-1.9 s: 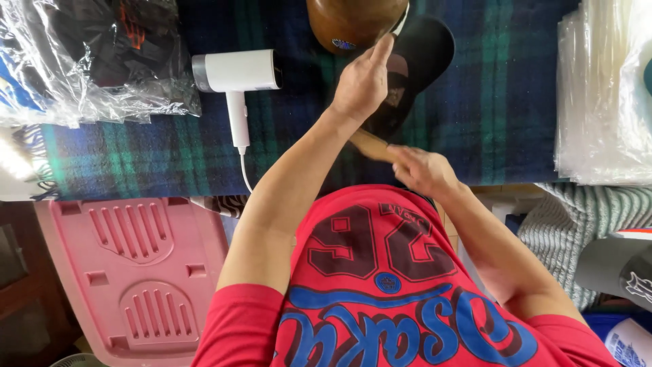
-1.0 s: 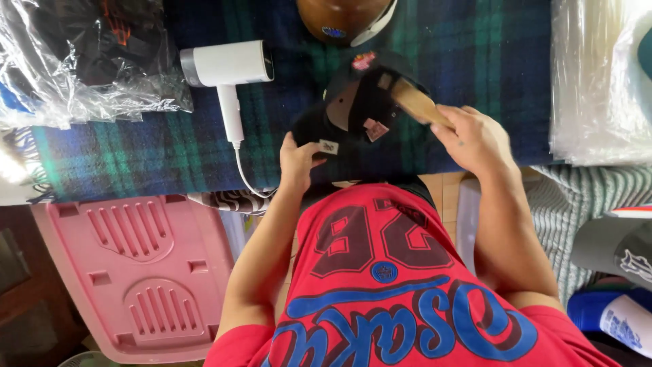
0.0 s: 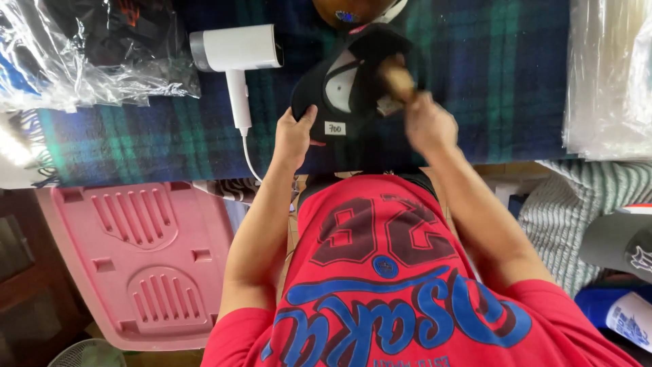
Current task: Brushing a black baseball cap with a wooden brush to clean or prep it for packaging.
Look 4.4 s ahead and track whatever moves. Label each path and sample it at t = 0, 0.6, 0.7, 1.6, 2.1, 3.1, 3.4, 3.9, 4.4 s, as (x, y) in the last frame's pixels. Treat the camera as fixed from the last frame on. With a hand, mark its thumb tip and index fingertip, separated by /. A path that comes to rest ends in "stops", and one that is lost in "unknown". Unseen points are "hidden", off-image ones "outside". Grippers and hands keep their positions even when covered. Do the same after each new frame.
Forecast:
black baseball cap: (354, 84) (356, 85) (359, 84) (364, 81) (370, 80) (372, 78) (374, 88) (371, 88) (376, 80)
wooden brush: (407, 94) (354, 111) (378, 106) (405, 88) (370, 124) (437, 61) (420, 74) (398, 106) (365, 112)
left hand: (311, 106)/(312, 107) (332, 127)/(324, 122) (333, 129)/(323, 123) (334, 115)/(317, 99) (332, 115)/(322, 100) (340, 132)/(332, 125) (338, 126)/(319, 116) (349, 129)/(337, 125) (351, 128)/(341, 121)
right hand: (413, 109)/(420, 99) (355, 120)/(359, 123) (385, 122)/(386, 116) (409, 102)/(412, 99) (372, 138)/(383, 131) (436, 77)/(449, 66) (419, 89)/(430, 74) (401, 119)/(410, 113) (370, 120)/(375, 115)

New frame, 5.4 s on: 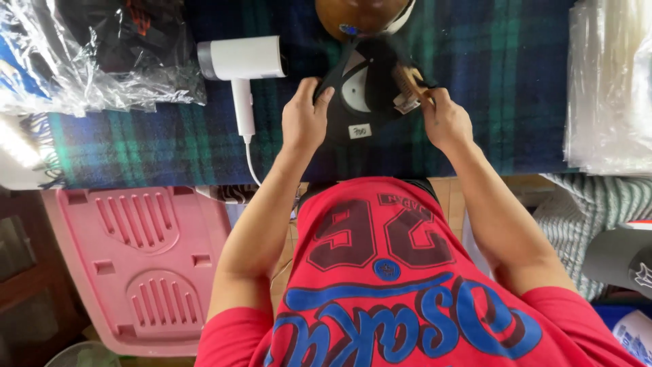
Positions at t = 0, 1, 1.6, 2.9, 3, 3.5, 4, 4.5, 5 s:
black baseball cap: (372, 90) (375, 93) (369, 86) (375, 82) (381, 78) (382, 78) (406, 68) (403, 68) (396, 67)
wooden brush: (418, 92) (419, 77) (377, 122) (433, 115) (386, 116) (408, 135) (383, 125) (394, 119) (471, 110)
left hand: (331, 92)/(323, 83) (329, 121)/(322, 116) (326, 111)/(319, 100) (339, 70)/(333, 66) (344, 73)/(337, 69) (364, 45)/(365, 28) (383, 40)/(400, 4) (384, 43)/(385, 41) (346, 59)/(348, 58)
right hand: (425, 103)/(431, 97) (418, 92)/(427, 91) (383, 132)/(390, 134) (434, 127)/(445, 134) (389, 129)/(393, 132) (413, 152)/(420, 140) (384, 132)/(392, 134) (396, 128)/(408, 127) (473, 128)/(471, 121)

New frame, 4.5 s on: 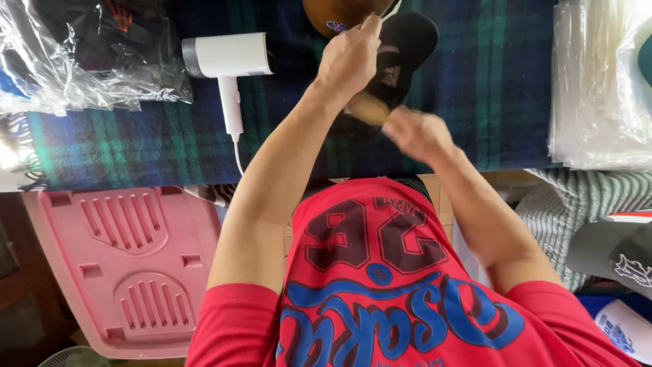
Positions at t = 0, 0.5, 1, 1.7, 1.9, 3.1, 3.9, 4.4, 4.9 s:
black baseball cap: (390, 67) (383, 67) (377, 96) (382, 99) (393, 101) (390, 99) (366, 77) (365, 85) (376, 88)
wooden brush: (383, 118) (457, 109) (392, 66) (397, 68) (358, 116) (390, 75) (416, 115) (362, 121) (401, 105)
left hand: (371, 43)/(372, 41) (333, 59)/(335, 57) (337, 122)/(328, 110) (346, 128)/(335, 116) (348, 130)/(337, 119) (347, 118)/(346, 121) (337, 120)/(324, 119) (349, 130)/(342, 128) (355, 130)/(345, 131)
right hand: (385, 127)/(396, 126) (460, 127)/(457, 120) (387, 78)/(403, 75) (392, 81)/(406, 75) (364, 116)/(376, 112) (391, 89)/(399, 74) (411, 128)/(425, 133) (370, 131)/(373, 125) (403, 117)/(408, 105)

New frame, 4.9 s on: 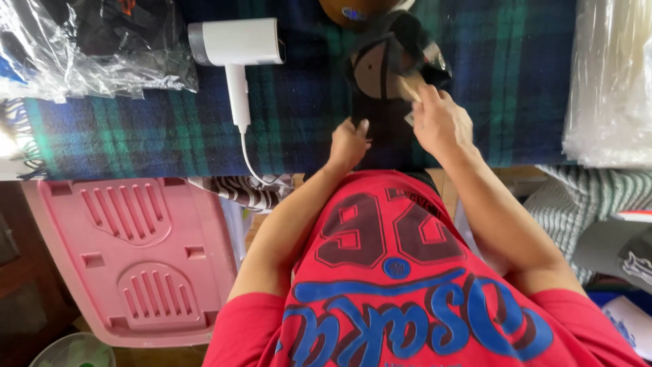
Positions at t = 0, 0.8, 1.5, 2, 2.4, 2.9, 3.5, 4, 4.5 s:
black baseball cap: (389, 75) (394, 65) (387, 67) (396, 70) (397, 67) (382, 71) (383, 71) (380, 65) (385, 60)
wooden brush: (416, 94) (387, 99) (382, 96) (424, 74) (424, 66) (424, 77) (409, 81) (431, 77) (391, 90)
left hand: (366, 119)/(355, 120) (361, 115)/(351, 113) (363, 117)/(356, 115) (365, 113)/(356, 108) (358, 97)/(352, 97) (337, 74)/(313, 56) (329, 102)/(327, 98) (326, 87)/(317, 80) (334, 87)/(327, 81)
right hand: (418, 107)/(423, 93) (391, 109)/(392, 98) (384, 102)/(382, 96) (424, 89)/(424, 76) (428, 84)/(429, 84) (423, 91)/(429, 75) (410, 92)/(416, 95) (429, 93)/(440, 95) (391, 104)/(396, 103)

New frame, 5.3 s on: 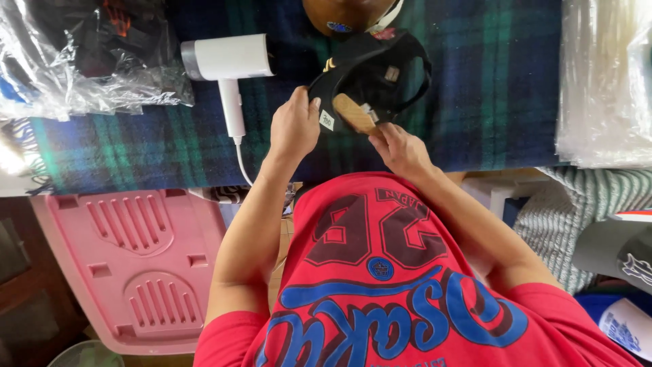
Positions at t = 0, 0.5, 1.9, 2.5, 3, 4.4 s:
black baseball cap: (371, 80) (365, 80) (388, 66) (387, 69) (384, 73) (376, 70)
wooden brush: (368, 125) (417, 93) (404, 94) (405, 91) (360, 151) (382, 134)
left hand: (316, 100)/(310, 99) (312, 96)/(304, 97) (389, 14)/(403, 2) (378, 32)/(390, 10) (375, 33)/(380, 19) (329, 105)/(337, 106)
right hand: (367, 137)/(378, 132) (416, 105)/(424, 109) (406, 105)/(413, 108) (405, 103)/(414, 103) (364, 158)/(374, 156) (382, 147)/(391, 137)

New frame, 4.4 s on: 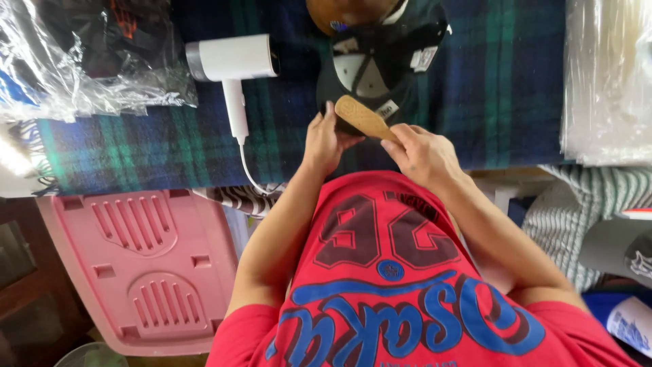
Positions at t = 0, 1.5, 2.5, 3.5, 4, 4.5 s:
black baseball cap: (377, 67) (363, 88) (357, 85) (372, 85) (372, 90) (359, 84)
wooden brush: (383, 131) (462, 99) stops
curved cardboard cap insert: (397, 12) (397, 12) (416, 2) (371, 88) (369, 85) (373, 74)
left hand: (330, 103)/(338, 104) (322, 76)/(324, 65) (341, 19)/(322, 24) (326, 85)/(327, 80) (334, 67)/(346, 68) (351, 50)/(347, 54)
right hand: (383, 144)/(393, 133) (400, 56)/(410, 53) (431, 0)/outside (389, 78)/(386, 62) (402, 73)/(388, 69) (336, 110)/(335, 99)

